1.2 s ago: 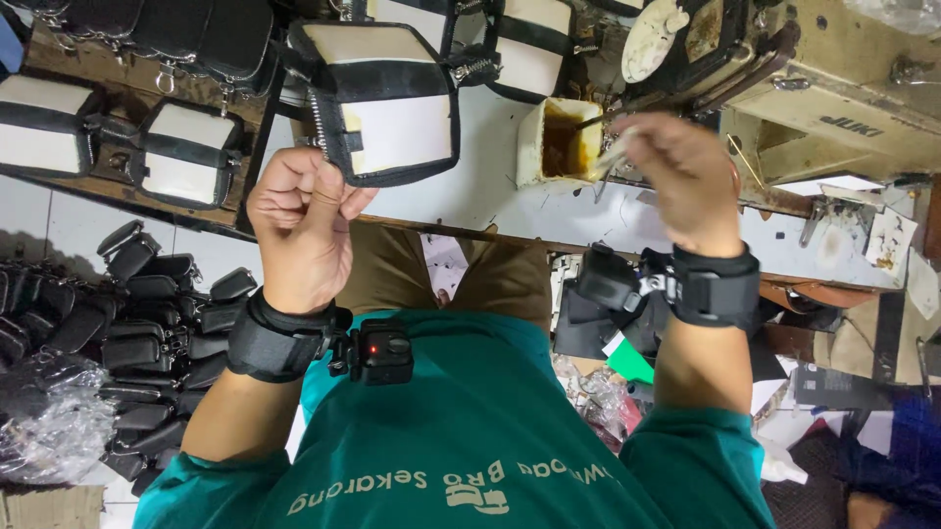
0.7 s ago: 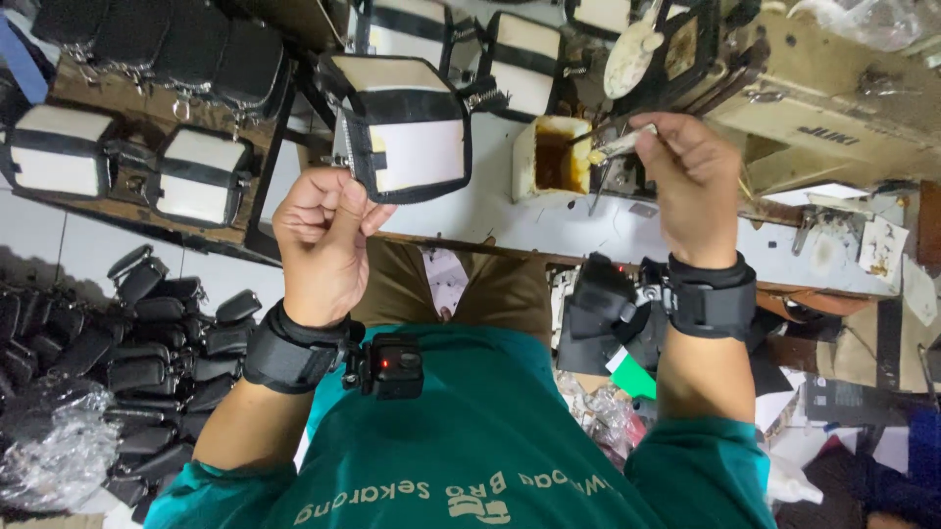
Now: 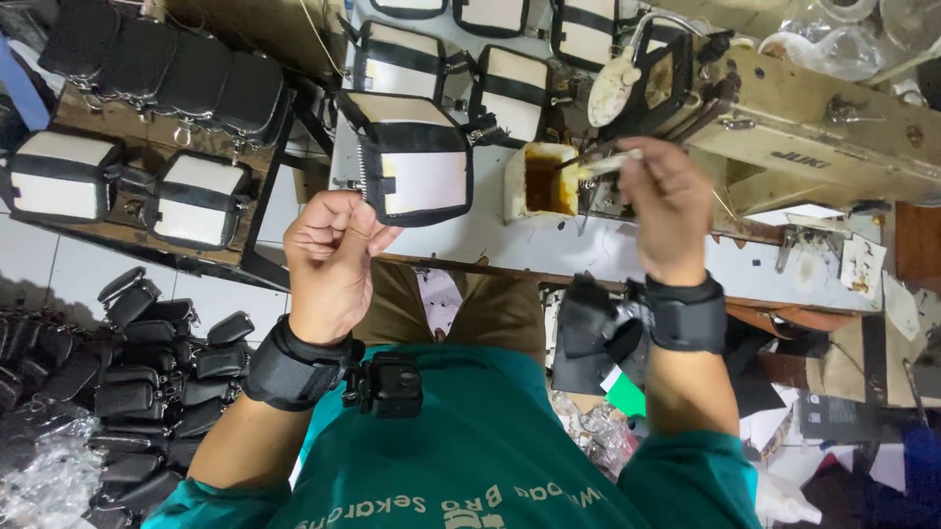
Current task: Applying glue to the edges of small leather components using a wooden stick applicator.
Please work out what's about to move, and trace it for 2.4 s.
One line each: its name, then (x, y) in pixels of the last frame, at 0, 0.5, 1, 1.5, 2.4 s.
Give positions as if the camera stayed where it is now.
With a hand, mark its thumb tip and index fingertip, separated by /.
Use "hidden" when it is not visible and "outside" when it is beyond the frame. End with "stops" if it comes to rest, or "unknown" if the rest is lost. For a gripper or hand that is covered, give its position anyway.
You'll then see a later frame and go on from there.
black zippered leather pouch with white panels: (410, 154) (440, 161) (446, 159) (447, 165) (445, 176)
glue-coated wooden applicator stick: (607, 163) (571, 172) (459, 164) (453, 162) (447, 191)
left hand: (362, 203)/(368, 211) (393, 212)/(397, 216) (402, 221)/(408, 223) stops
right hand: (632, 163)/(626, 149) (594, 165)/(590, 144) (480, 158)/(476, 138) (470, 154)/(464, 134) (459, 184)/(453, 166)

